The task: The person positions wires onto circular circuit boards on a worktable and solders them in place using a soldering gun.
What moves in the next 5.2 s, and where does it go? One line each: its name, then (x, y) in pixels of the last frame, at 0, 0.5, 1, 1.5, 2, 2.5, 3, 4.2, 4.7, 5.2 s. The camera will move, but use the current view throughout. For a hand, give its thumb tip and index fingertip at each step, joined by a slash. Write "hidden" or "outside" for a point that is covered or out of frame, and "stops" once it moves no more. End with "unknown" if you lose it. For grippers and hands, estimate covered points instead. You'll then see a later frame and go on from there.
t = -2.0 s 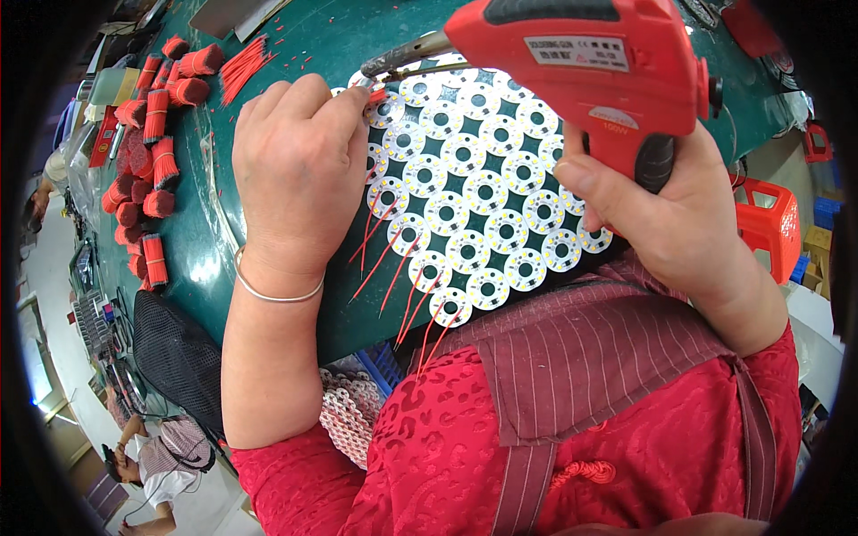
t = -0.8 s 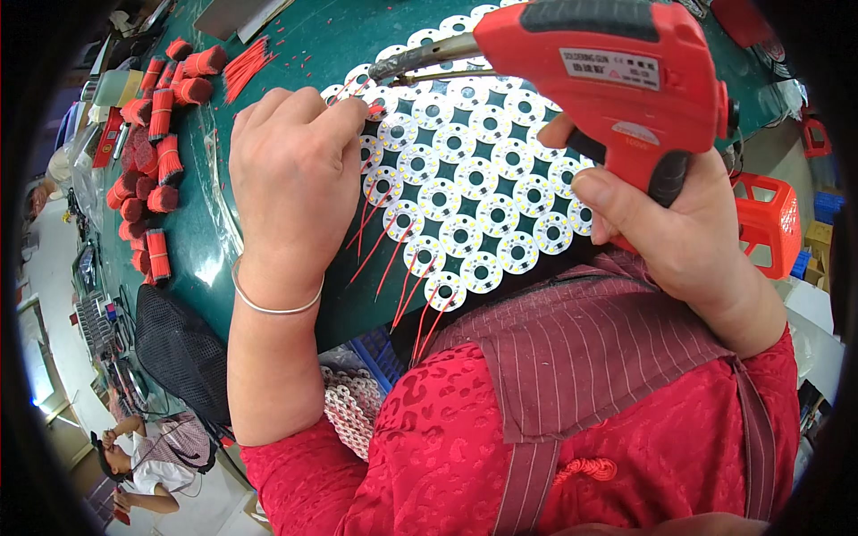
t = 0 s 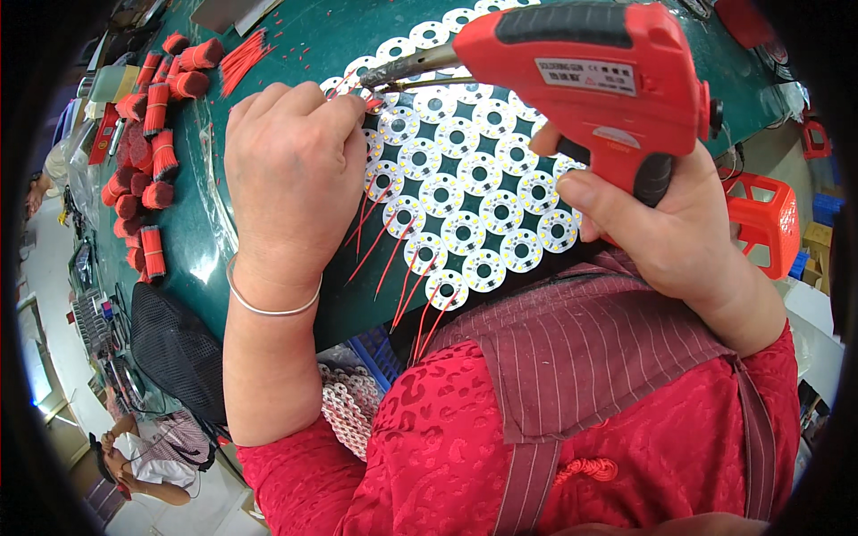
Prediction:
red soldering gun: (597, 94) (636, 76) (639, 90) (630, 103) (625, 109) (651, 93) (675, 118) (633, 142) (665, 139) (675, 150)
small bunch of red wires: (371, 103) (370, 104) (383, 103) (390, 107) (389, 107) (388, 106) (383, 107) (391, 132) (391, 133) (402, 132)
left hand: (347, 122)/(355, 116) (351, 117)/(354, 112) (362, 111)/(363, 105) (367, 117)/(376, 108) (371, 117)/(372, 109) (370, 115)/(372, 109) (359, 111)/(364, 108) (376, 141)/(377, 135) (366, 152)/(373, 144) (374, 152)/(385, 143)
right hand: (574, 181)/(557, 126) (594, 172)/(578, 106) (604, 179)/(588, 104) (598, 189)/(587, 134) (593, 195)/(582, 134) (606, 182)/(599, 130) (631, 201)/(612, 130) (600, 224)/(591, 175) (609, 222)/(606, 158) (628, 227)/(615, 156)

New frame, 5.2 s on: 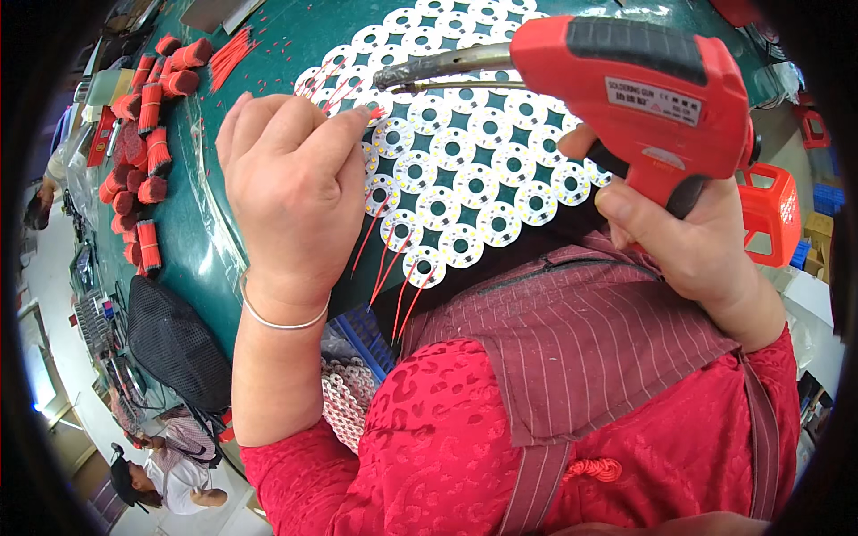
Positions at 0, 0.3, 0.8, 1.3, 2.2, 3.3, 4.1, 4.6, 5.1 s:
red soldering gun: (652, 110) (652, 117) (640, 119) (628, 119) (677, 138) (642, 150) (690, 155) (680, 167) (666, 167)
small bunch of red wires: (375, 113) (380, 118) (380, 119) (380, 117) (382, 138) (384, 145) (379, 141) (400, 149) (401, 152)
left hand: (349, 133)/(358, 123) (356, 130)/(366, 121) (361, 132)/(368, 122) (358, 135)/(365, 125) (350, 146)/(365, 136) (366, 157)/(367, 153) (358, 158)/(367, 148) (371, 167)/(385, 159) (379, 165)/(388, 161)
right hand: (607, 193)/(589, 121) (605, 203)/(596, 142) (594, 201)/(588, 151) (591, 203)/(579, 141) (628, 220)/(614, 160) (601, 229)/(594, 161) (635, 234)/(625, 171) (631, 238)/(621, 170) (615, 240)/(609, 185)

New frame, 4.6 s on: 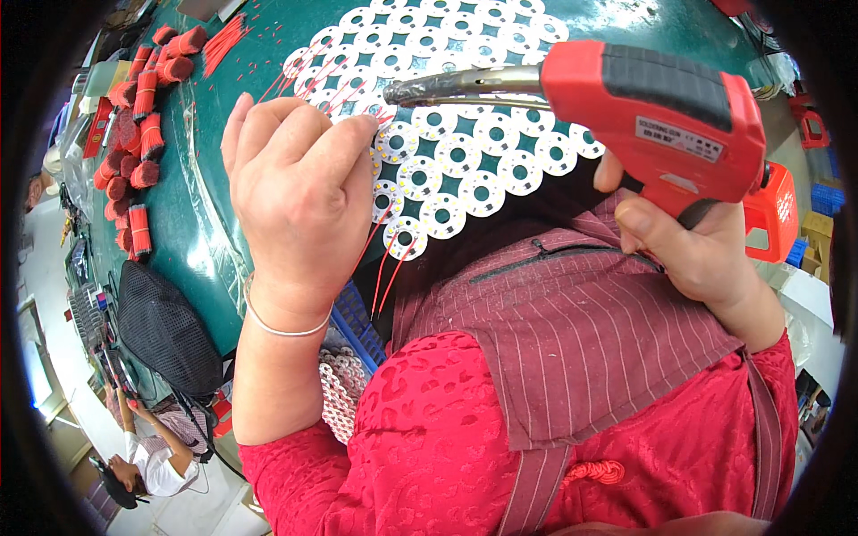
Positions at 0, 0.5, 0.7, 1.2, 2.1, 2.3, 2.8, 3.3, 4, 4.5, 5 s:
red soldering gun: (670, 131) (655, 132) (648, 129) (679, 126) (674, 159) (668, 162) (654, 158) (687, 153) (697, 165) (691, 165) (681, 172)
small bunch of red wires: (383, 121) (385, 123) (385, 122) (387, 122) (384, 147) (385, 146) (388, 144) (386, 146) (400, 147) stops
left hand: (355, 139)/(369, 130) (363, 138)/(371, 132) (363, 138)/(371, 132) (363, 136)/(371, 129) (365, 166)/(374, 163) (363, 161)/(371, 157) (371, 159)/(372, 156) (365, 159)/(373, 153) (373, 166)/(385, 160) (376, 169)/(392, 162) (381, 165)/(387, 161)
right hand: (623, 206)/(610, 137) (606, 208)/(597, 151) (603, 205)/(597, 154) (623, 207)/(614, 137) (626, 234)/(616, 171) (619, 239)/(608, 176) (609, 231)/(599, 168) (629, 227)/(622, 162) (646, 241)/(635, 168) (640, 240)/(631, 168) (634, 247)/(626, 170)

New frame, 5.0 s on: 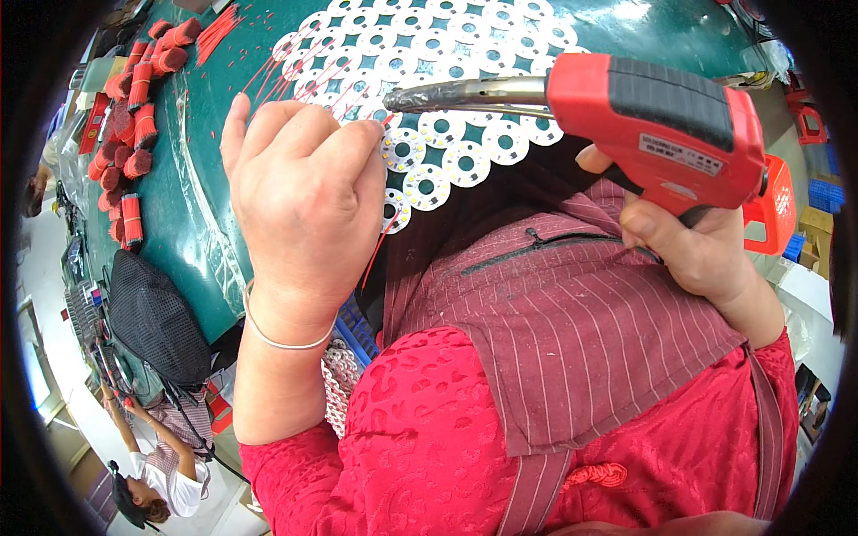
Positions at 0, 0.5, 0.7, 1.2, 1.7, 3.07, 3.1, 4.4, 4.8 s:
red soldering gun: (673, 141) (667, 135) (681, 131) (685, 133) (698, 159) (706, 134) (708, 128) (647, 20) (655, 26)
small bunch of red wires: (387, 121) (385, 120) (387, 118) (384, 125) (381, 144) hidden hidden hidden hidden
left hand: (367, 142)/(372, 137) (365, 139)/(373, 137) (372, 142)/(370, 147) (363, 146)/(369, 138) (358, 170)/(372, 160) (377, 185)/(383, 162) (384, 189)/(387, 161) (219, 55)/(218, 54) (226, 42)/(227, 40)
right hand: (628, 220)/(616, 140) (623, 209)/(609, 141) (632, 206)/(618, 126) (637, 205)/(622, 127) (653, 231)/(636, 162) (657, 200)/(632, 153) (662, 195)/(633, 142) (658, 56)/(611, 21) (662, 60)/(614, 23)

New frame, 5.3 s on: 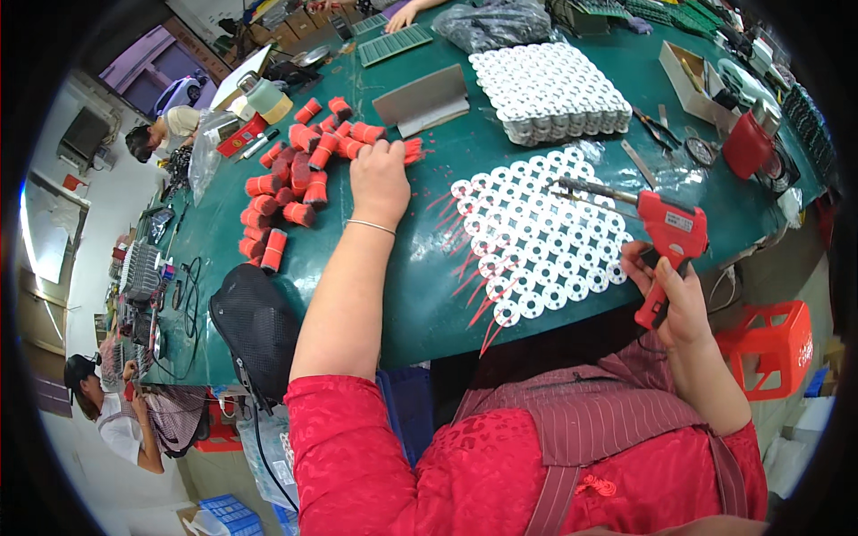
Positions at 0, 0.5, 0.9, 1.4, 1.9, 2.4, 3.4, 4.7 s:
red soldering gun: (670, 233) (673, 230) (675, 233) (681, 309) (674, 325) (674, 323) (678, 321) (670, 333)
small bunch of red wires: (412, 153) (417, 170) (514, 276) (528, 293) (527, 291) (527, 291) (523, 289) (528, 309)
left hand: (395, 162)/(398, 155) (413, 174)/(418, 171) (492, 282)/(501, 276) (504, 306)/(516, 298) (505, 296)/(516, 291) (508, 295)/(515, 291) (506, 294)/(513, 290) (503, 312)/(516, 310)
right hand: (662, 260)/(649, 236) (666, 259)/(651, 237) (669, 261)/(652, 237) (659, 349)/(654, 303) (647, 364)/(648, 318) (644, 361)/(644, 323) (647, 358)/(648, 310) (639, 371)/(639, 333)

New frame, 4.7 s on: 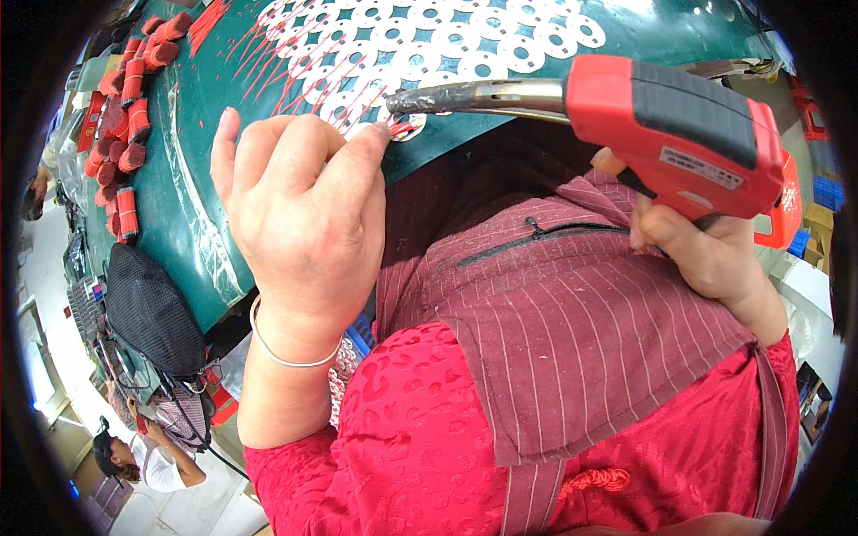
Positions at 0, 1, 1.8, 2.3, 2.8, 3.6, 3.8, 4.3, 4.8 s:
red soldering gun: (689, 147) (725, 155) (710, 158) (715, 153) (804, 120) hidden hidden outside outside
sheet of white circular circuit boards: (420, 29) (420, 29) (420, 29) (420, 29) (418, 34) (417, 56) stops
small bunch of red wires: (401, 129) (412, 131) (421, 132) (423, 131) (421, 141) (405, 190) (308, 29) outside outside
left hand: (362, 149)/(378, 137) (376, 149)/(390, 137) (381, 150)/(396, 141) (380, 151)/(398, 140) (383, 156)/(396, 149) (341, 203)/(352, 184) (278, 55)/(285, 41) (311, 10)/(321, 4) (312, 5)/(320, 2)
right hand: (643, 216)/(628, 144) (681, 229)/(658, 140) (665, 226)/(647, 156) (665, 218)/(651, 148) (753, 168)/(746, 111) (764, 73)/(733, 32) unknown

